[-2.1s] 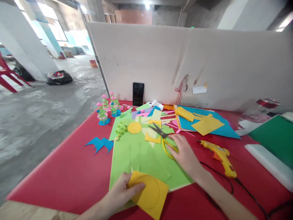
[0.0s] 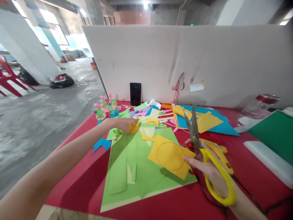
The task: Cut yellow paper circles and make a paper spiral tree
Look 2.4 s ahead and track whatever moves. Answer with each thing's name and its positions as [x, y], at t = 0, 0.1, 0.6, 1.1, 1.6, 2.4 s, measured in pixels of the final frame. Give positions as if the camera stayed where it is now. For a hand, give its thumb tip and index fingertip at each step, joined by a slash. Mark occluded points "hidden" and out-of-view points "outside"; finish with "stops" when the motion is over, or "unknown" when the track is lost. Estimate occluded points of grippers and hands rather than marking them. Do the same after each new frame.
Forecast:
left hand: [134, 129]/[137, 124] [134, 129]/[137, 125] [129, 134]/[139, 127] [134, 132]/[140, 124] [136, 123]/[135, 120] [152, 142]/[160, 150]

